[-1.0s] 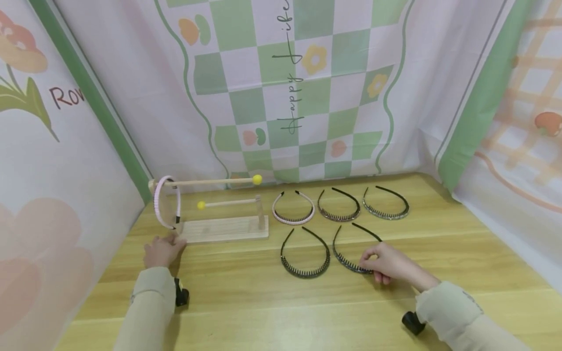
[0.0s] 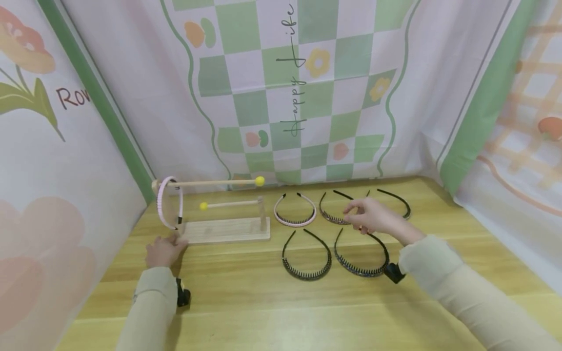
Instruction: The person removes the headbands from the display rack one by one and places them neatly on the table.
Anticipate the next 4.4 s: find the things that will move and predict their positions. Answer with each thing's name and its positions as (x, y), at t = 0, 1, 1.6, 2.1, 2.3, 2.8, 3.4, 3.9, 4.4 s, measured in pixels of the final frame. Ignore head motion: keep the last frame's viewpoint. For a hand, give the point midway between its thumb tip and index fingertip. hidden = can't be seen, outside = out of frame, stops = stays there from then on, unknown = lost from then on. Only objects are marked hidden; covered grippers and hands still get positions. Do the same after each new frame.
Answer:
right hand: (355, 216) (310, 172) (285, 153) (262, 149) (249, 149) (224, 153) (203, 161) (186, 173) (175, 181)

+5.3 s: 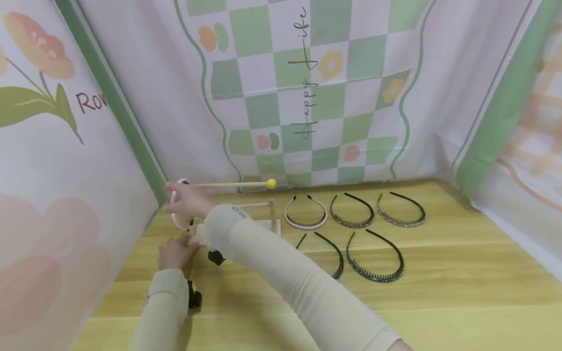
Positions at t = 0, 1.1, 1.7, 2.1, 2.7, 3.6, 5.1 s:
pink headband with black teeth: (183, 205) (191, 199) (201, 184) (212, 175) (232, 169) (272, 164) (346, 167)
right hand: (175, 199) (189, 193) (207, 175) (220, 167) (241, 161) (284, 156) (365, 163)

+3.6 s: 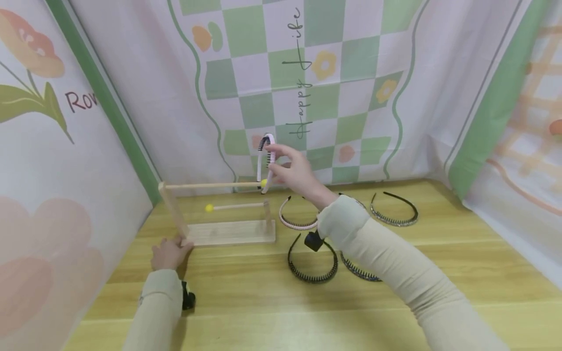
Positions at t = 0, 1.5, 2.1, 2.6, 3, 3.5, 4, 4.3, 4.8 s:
pink headband with black teeth: (266, 164) (341, 168) (374, 180) (397, 192) (412, 204) (424, 221) (435, 231) (434, 243) (430, 253)
right hand: (279, 156) (358, 163) (395, 175) (419, 186) (432, 199) (445, 218) (457, 239) (452, 258) (437, 268)

